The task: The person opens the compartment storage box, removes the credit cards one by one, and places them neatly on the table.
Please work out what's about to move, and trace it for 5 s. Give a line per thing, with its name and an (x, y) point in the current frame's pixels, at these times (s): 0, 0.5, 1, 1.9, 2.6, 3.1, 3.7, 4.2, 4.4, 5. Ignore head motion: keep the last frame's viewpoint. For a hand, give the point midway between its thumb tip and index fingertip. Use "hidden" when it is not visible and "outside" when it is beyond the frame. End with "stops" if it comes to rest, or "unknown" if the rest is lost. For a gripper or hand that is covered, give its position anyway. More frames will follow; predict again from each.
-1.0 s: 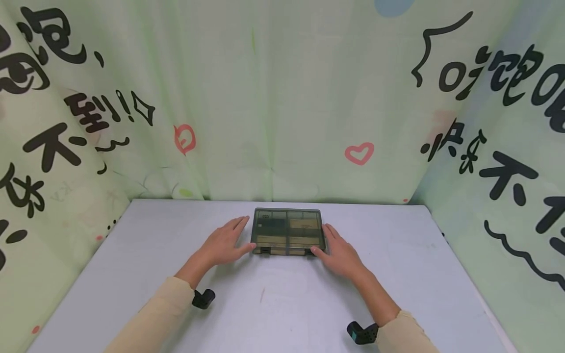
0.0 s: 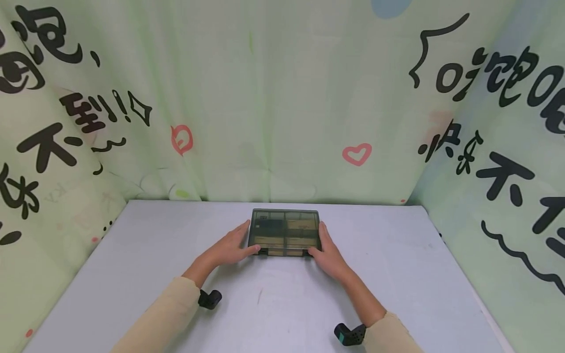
right hand: (324, 233) (323, 233) (323, 234) (320, 232) (318, 232) (317, 233) (324, 237) (326, 230) (328, 225) (330, 206)

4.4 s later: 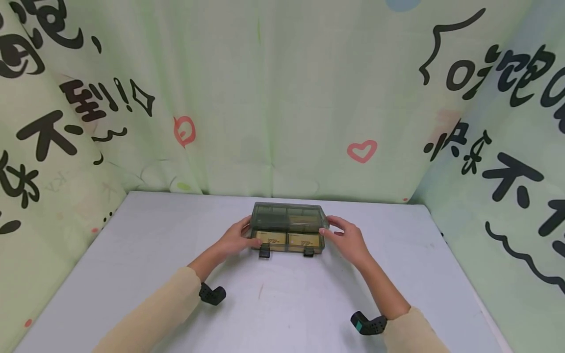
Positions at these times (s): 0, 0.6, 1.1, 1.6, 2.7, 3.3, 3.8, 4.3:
right hand: (330, 222) (333, 203) (331, 195) (326, 202) (319, 231) (315, 236) stops

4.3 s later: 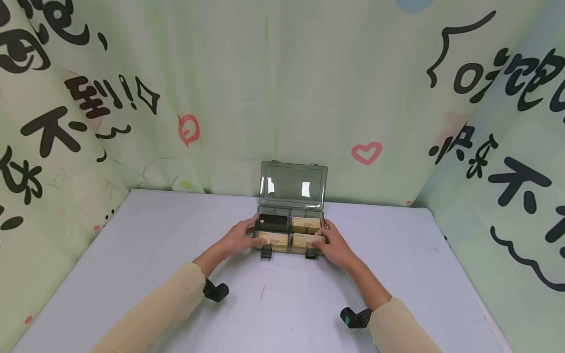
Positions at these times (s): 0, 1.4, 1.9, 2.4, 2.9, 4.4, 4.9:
gold credit card: (307, 240) (335, 220) (339, 220) (344, 222) (345, 227) (339, 231) (340, 232)
right hand: (322, 239) (349, 217) (355, 215) (359, 218) (361, 222) (349, 225) (336, 219)

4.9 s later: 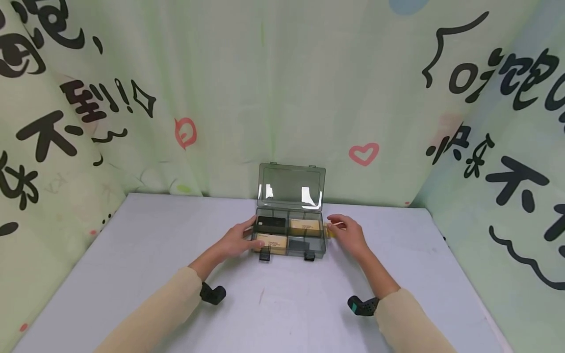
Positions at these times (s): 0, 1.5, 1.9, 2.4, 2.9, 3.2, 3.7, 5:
gold credit card: (305, 226) (302, 225) (302, 225) (303, 223) (306, 222) (310, 215) (322, 213) (342, 228)
right hand: (335, 220) (318, 221) (317, 220) (320, 224) (324, 223) (328, 215) (337, 214) (360, 224)

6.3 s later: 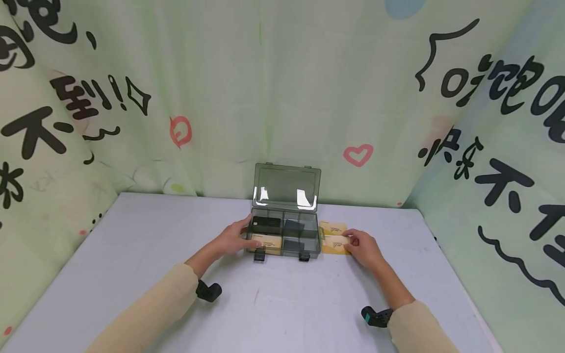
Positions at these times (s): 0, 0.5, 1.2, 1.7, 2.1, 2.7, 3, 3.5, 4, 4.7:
gold credit card: (267, 241) (267, 241) (267, 241) (267, 241) (267, 241) (267, 241) (267, 242) (266, 242) (267, 242) (271, 230)
right hand: (350, 239) (348, 235) (329, 225) (304, 229) (291, 234) (284, 236) (283, 236) (281, 237) (286, 237) (291, 229)

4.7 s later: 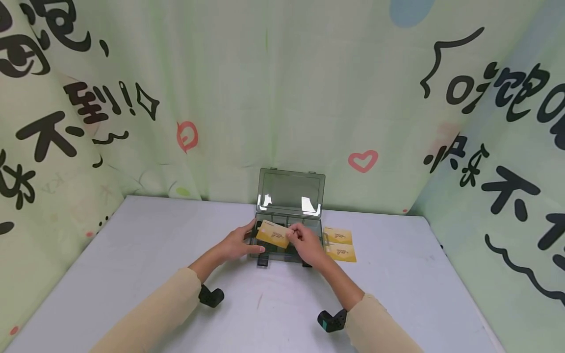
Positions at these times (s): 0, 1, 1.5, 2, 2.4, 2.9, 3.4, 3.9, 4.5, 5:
gold credit card: (275, 234) (307, 226) (325, 229) (340, 235) (353, 238) (367, 247) (373, 255) (371, 256) (365, 257) (365, 257)
right hand: (295, 234) (325, 225) (344, 226) (358, 228) (371, 233) (385, 241) (388, 249) (385, 250) (377, 242) (357, 233)

